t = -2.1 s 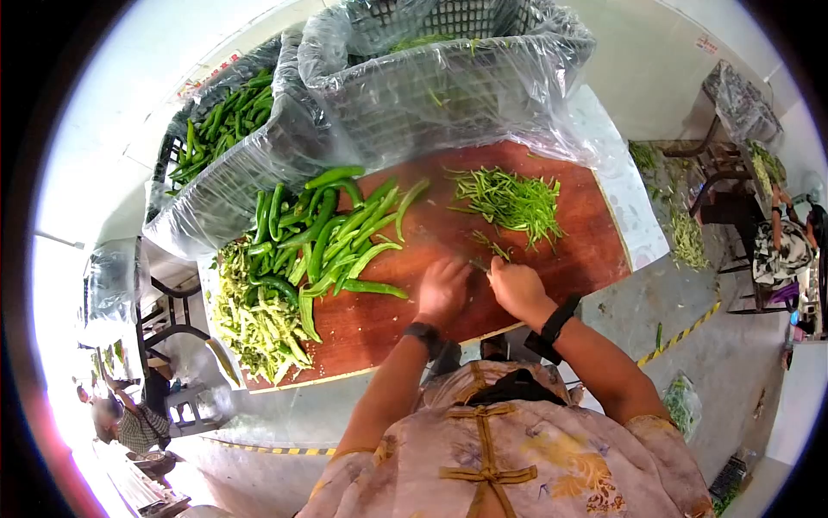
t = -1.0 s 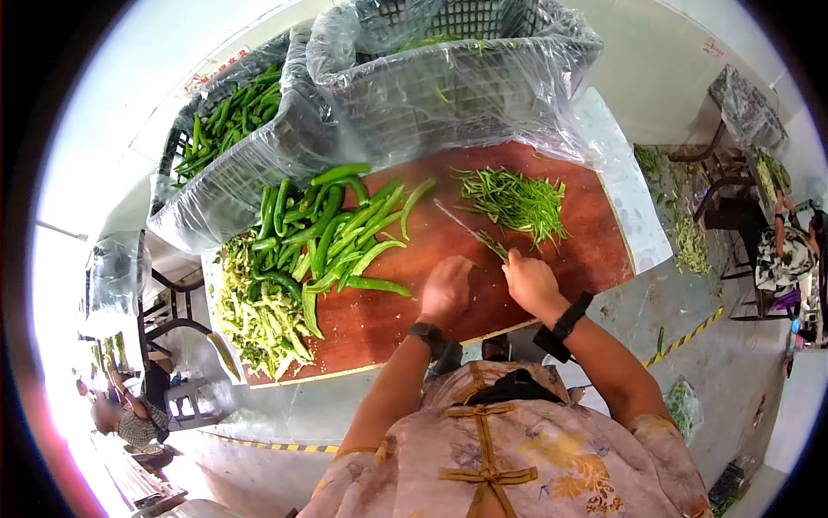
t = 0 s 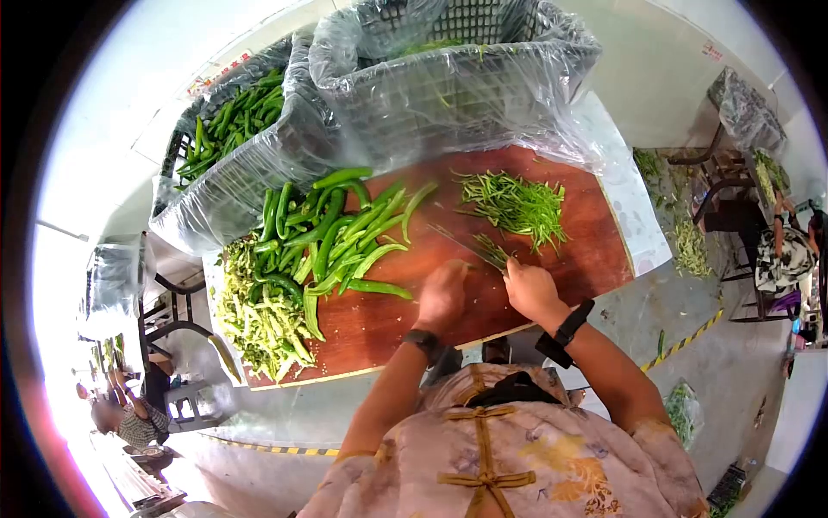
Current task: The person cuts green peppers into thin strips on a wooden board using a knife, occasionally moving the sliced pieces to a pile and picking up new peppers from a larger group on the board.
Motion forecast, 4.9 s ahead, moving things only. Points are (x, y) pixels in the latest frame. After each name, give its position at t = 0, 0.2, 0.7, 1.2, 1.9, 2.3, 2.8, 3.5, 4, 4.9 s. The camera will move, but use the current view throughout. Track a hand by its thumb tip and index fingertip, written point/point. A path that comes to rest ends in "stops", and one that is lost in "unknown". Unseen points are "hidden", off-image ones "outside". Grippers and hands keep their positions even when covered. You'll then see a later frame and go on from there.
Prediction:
kitchen knife: (471, 249) (479, 255) (485, 261) (475, 269) (476, 267) (473, 267) (469, 247) (458, 257) (473, 270) (477, 270)
right hand: (505, 273)/(513, 269) (513, 286)/(519, 278) (519, 287)/(528, 281) (509, 291)/(521, 291) (508, 288)/(519, 289) (511, 290)/(517, 293) (499, 275)/(512, 277) (489, 275)/(501, 276) (507, 291)/(519, 293) (507, 299)/(521, 299)

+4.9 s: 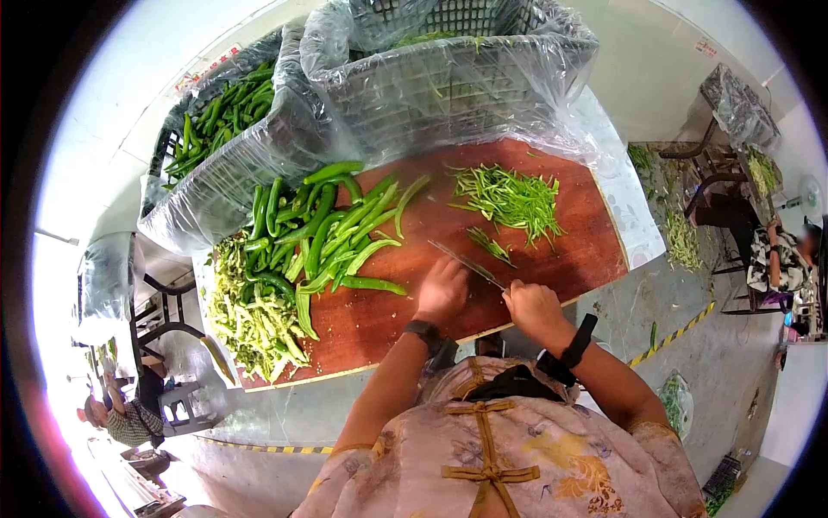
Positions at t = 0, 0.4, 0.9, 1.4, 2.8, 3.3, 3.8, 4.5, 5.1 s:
kitchen knife: (472, 265) (456, 240) (473, 268) (459, 235) (473, 265) (449, 252) (470, 265) (466, 264) (481, 230)
left hand: (461, 280)/(466, 269) (460, 279)/(467, 264) (461, 281)/(464, 272) (461, 281)/(467, 266) (458, 279)/(461, 269) (457, 277)/(460, 269) (447, 274)/(452, 263) (451, 277)/(456, 267) (434, 279)/(442, 267)
right hand: (503, 294)/(517, 293) (485, 266)/(498, 267) (504, 295)/(518, 295) (484, 266)/(497, 268) (502, 295)/(516, 294) (478, 277)/(492, 278) (502, 291)/(516, 292) (501, 289)/(515, 289) (509, 262)/(521, 265)

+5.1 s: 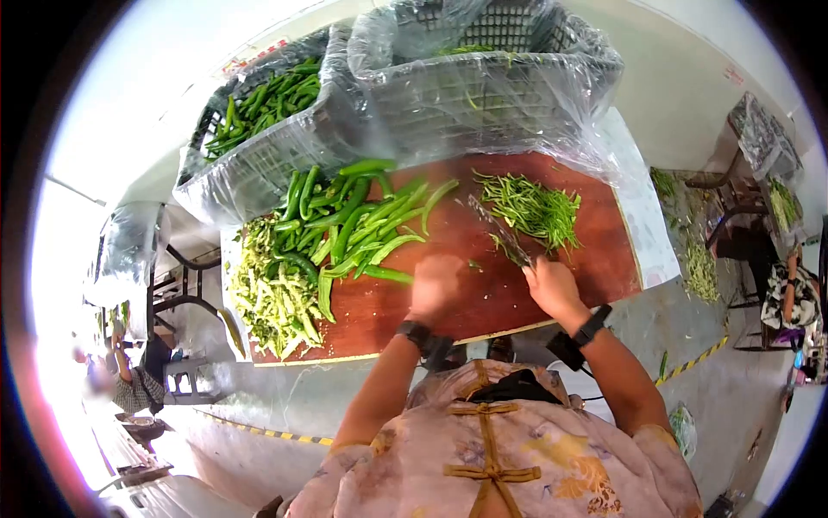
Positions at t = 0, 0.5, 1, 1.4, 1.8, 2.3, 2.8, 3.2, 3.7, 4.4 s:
kitchen knife: (502, 233) (505, 240) (531, 244) (510, 275) (514, 277) (510, 273) (512, 251) (515, 274) stops
long green pepper half: (389, 275) (407, 280) (477, 269) (481, 264) stops
left hand: (453, 276)/(462, 266) (410, 284)/(411, 274) (480, 280)/(487, 272) (496, 288)/(502, 276) (501, 285)/(504, 277) (501, 286)/(504, 279) (502, 283)/(510, 269) (503, 283)/(508, 273) stops
right hand: (525, 266)/(537, 270) (532, 275)/(542, 270) (556, 283)/(567, 282) (541, 303)/(551, 300) (546, 304)/(556, 303) (538, 299)/(548, 299) (542, 282)/(543, 277) (547, 298)/(554, 296) (541, 293)/(547, 294) (546, 298)/(553, 302)

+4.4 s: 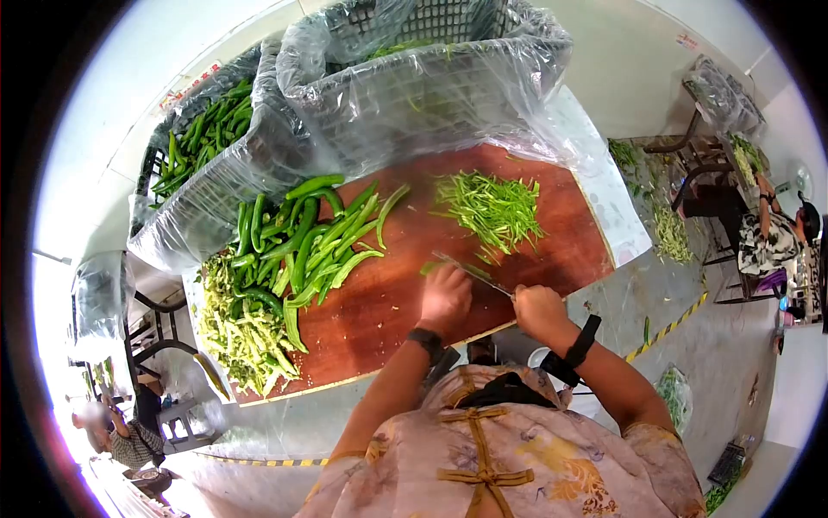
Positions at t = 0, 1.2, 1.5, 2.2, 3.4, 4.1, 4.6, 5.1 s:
kitchen knife: (479, 276) (455, 256) (469, 241) (464, 272) (450, 266) (457, 270) (433, 242) (448, 268)
left hand: (467, 288)/(469, 279) (465, 292)/(468, 276) (464, 286)/(467, 271) (456, 290)/(460, 276) (451, 288)/(457, 273) (452, 289)/(453, 277) stops
right hand: (517, 296)/(524, 298) (491, 281)/(500, 285) (494, 276)/(504, 279) (505, 296)/(511, 297) (487, 287)/(496, 289) (494, 293)/(504, 294) (468, 271)/(478, 272) (487, 292)/(496, 292)

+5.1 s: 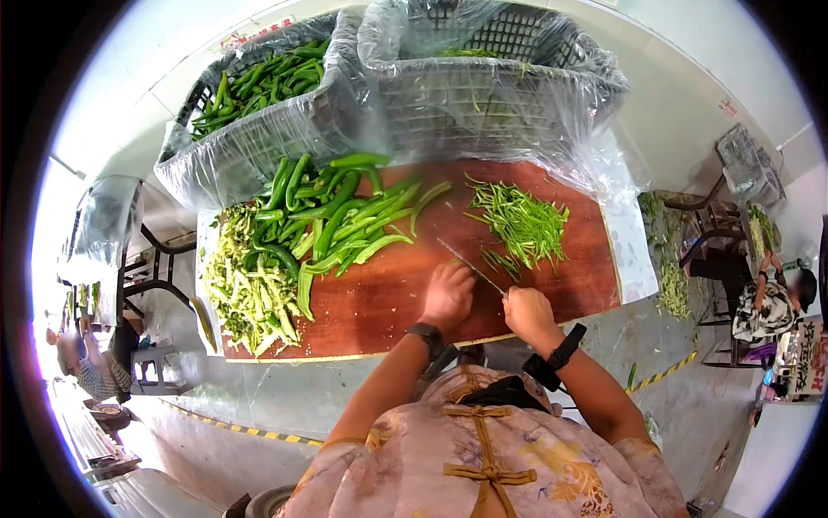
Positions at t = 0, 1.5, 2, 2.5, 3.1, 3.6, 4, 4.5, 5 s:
kitchen knife: (474, 268) (462, 260) (472, 239) (476, 270) (477, 271) (478, 271) (468, 265) (493, 243) (473, 274)
right hand: (505, 298)/(513, 301) (493, 288)/(500, 292) (493, 275)/(503, 279) (504, 301)/(513, 306) (503, 305)/(512, 308) (505, 305)/(513, 308) (498, 299)/(506, 303) (513, 284)/(522, 289) (503, 304)/(512, 306)

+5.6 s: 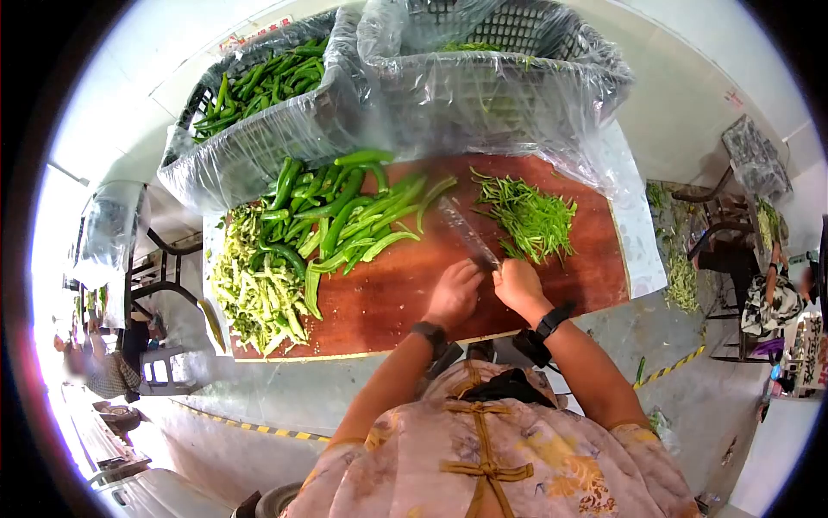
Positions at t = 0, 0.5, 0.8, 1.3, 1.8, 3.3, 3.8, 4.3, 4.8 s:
kitchen knife: (470, 236) (483, 266) (479, 266) (462, 236) (476, 263) (466, 235) (472, 261) (468, 238) (470, 261)
right hand: (494, 270)/(503, 275) (515, 297)/(523, 300) (515, 296)/(523, 298) (491, 267)/(500, 270) (510, 289)/(521, 291) (492, 268)/(502, 272) (505, 287)/(516, 290) (495, 273)/(505, 276) (503, 289)/(513, 292)

